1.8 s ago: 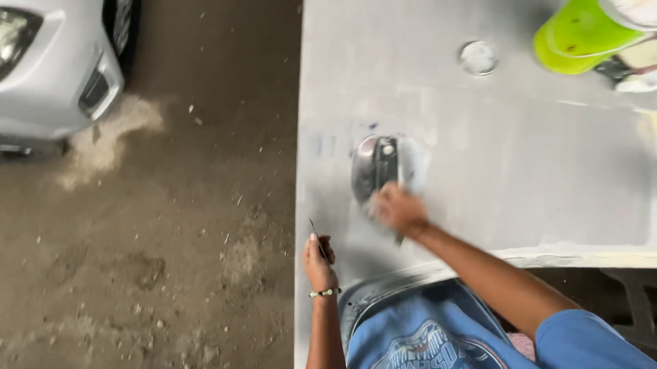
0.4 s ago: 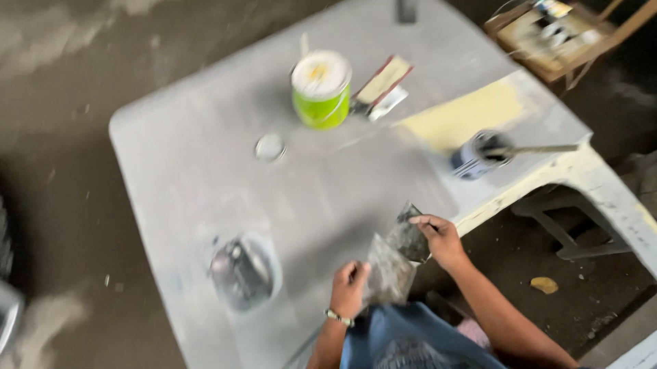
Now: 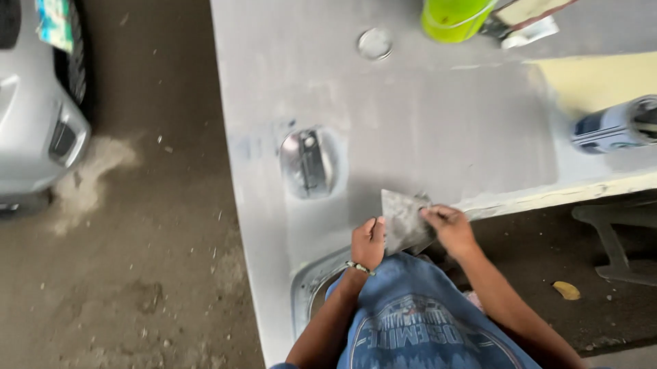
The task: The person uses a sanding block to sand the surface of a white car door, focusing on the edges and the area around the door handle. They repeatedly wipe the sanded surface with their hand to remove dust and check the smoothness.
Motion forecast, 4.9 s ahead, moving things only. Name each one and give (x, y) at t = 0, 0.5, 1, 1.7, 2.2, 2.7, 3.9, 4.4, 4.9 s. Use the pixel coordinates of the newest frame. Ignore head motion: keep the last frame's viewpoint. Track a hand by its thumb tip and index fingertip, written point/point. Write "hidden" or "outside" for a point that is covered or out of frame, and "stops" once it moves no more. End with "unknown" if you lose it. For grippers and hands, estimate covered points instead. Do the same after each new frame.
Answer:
light gray metal putty spreader: (402, 219) (395, 213) (363, 228) (332, 231) stops
dark stained metal putty spreader: (422, 220) (401, 223) (366, 239) (329, 239) stops
left hand: (381, 219)/(374, 233) (386, 225)/(375, 197) (271, 244)/(259, 233) (312, 258)/(270, 229) (334, 278)/(286, 234) (287, 306)/(294, 236) (323, 256)/(313, 237) (311, 260)/(347, 229) (289, 251)/(335, 235)
right hand: (424, 212)/(422, 217) (419, 208)/(421, 212) (382, 219)/(381, 223) (314, 265)/(310, 248) (311, 278)/(310, 278) (334, 248)/(330, 246) (435, 246)/(435, 241) (379, 241)/(364, 239) (351, 242)/(342, 236)

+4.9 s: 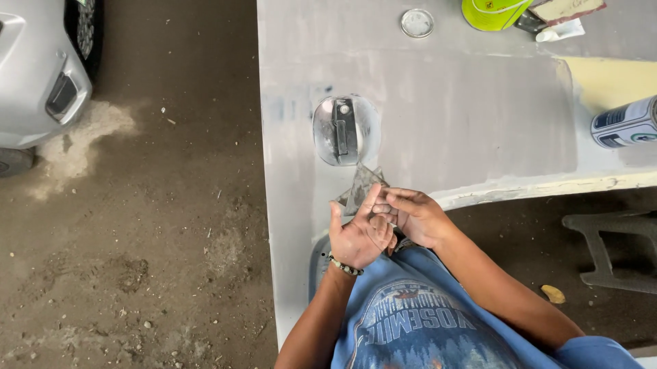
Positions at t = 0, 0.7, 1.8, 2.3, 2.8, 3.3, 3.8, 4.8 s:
light gray metal putty spreader: (363, 187) (363, 187) (363, 187) (363, 187) (363, 187) (363, 187) (371, 188) (385, 199)
dark stained metal putty spreader: (376, 178) (376, 178) (376, 178) (376, 178) (376, 178) (376, 178) (385, 195) (415, 189)
left hand: (329, 202)/(379, 186) (346, 207)/(364, 182) (307, 199)/(337, 171) (315, 197)/(341, 169) (314, 193)/(340, 165) (358, 199)/(350, 186) (374, 209)/(349, 189) (378, 213)/(376, 203)
right hand: (392, 196)/(381, 192) (383, 203)/(381, 205) (360, 241)/(354, 229) (365, 239)/(363, 229) (364, 238)/(362, 229) (445, 242)/(444, 233) (405, 222)/(407, 225) (423, 211)/(422, 209)

